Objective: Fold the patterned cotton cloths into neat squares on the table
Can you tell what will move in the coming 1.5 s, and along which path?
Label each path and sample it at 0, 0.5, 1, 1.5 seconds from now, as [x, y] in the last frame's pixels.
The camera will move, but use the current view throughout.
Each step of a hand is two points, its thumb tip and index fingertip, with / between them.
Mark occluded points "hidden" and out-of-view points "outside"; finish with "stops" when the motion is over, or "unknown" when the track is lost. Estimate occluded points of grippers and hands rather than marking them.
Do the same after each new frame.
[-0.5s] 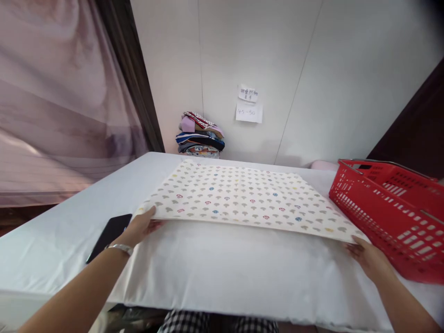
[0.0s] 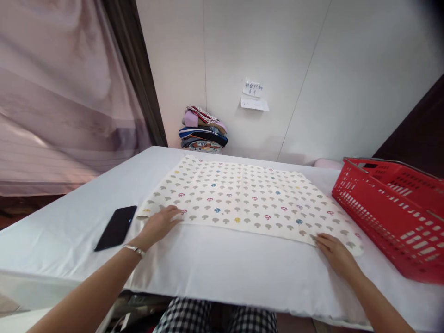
left hand: [180, 218]/[179, 214] [174, 218]/[177, 222] [168, 207]/[175, 207] [169, 188]/[173, 186]
right hand: [319, 244]/[318, 238] [322, 243]/[317, 244] [333, 228]/[329, 228] [306, 239]/[303, 231]

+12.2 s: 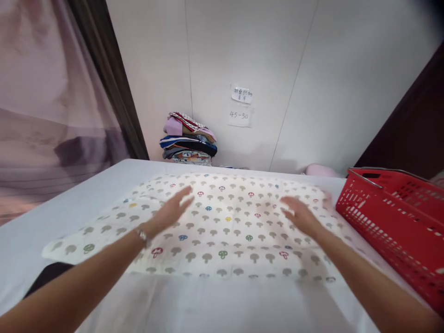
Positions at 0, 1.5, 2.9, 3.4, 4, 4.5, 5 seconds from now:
cream mushroom-patterned cotton cloth: [219, 220] [213, 260] [197, 264] [198, 268] [208, 285] [205, 290] [201, 303]
left hand: [191, 196]/[190, 188] [235, 323]/[238, 311] [226, 262]/[229, 255] [231, 266]/[231, 253] [244, 301]/[243, 279] [241, 329]/[250, 310] outside/[252, 303]
right hand: [287, 207]/[282, 199] [366, 260]/[366, 257] [295, 234]/[287, 224] [331, 231]/[309, 229] [260, 311]/[249, 275] outside/[239, 309] outside/[237, 329]

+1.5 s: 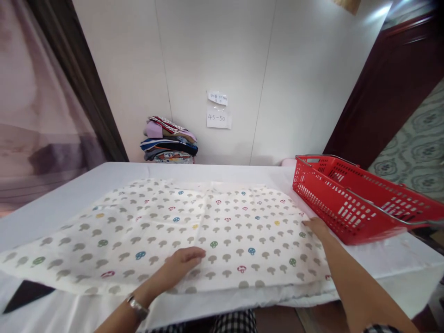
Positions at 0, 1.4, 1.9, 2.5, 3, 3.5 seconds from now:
cream mushroom-patterned cotton cloth: [191, 231] [178, 235] [178, 236] [184, 238] [181, 239] [177, 243]
left hand: [203, 259]/[207, 257] [200, 231]/[204, 227] [204, 232]/[205, 225] [207, 241]/[209, 233] [204, 253]/[212, 246] [191, 250]/[211, 239]
right hand: [305, 220]/[306, 219] [253, 206]/[249, 201] [276, 200]/[265, 202] [216, 243]/[213, 228] [206, 266]/[202, 242] [203, 275]/[199, 249]

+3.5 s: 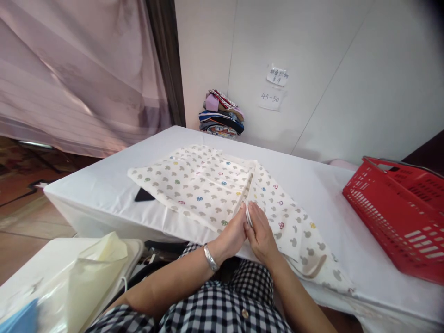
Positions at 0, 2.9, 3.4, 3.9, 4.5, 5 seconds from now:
cream mushroom-patterned cotton cloth: [232, 196] [235, 205] [235, 206] [236, 194] [235, 196] [238, 197]
left hand: [244, 204]/[259, 203] [252, 173]/[256, 174] [251, 171]/[253, 172] [248, 162]/[242, 165] [243, 154]/[233, 161] [239, 151]/[232, 156]

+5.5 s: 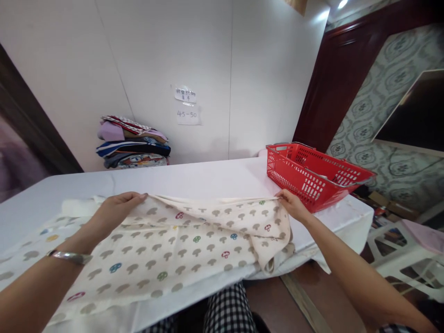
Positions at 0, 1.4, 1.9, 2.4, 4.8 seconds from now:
cream mushroom-patterned cotton cloth: [158, 248] [150, 254] [151, 247] [160, 241] [195, 181]
right hand: [279, 200]/[277, 199] [259, 211]/[261, 212] [285, 178]/[291, 178] [298, 163]/[300, 163] [269, 177]/[267, 177]

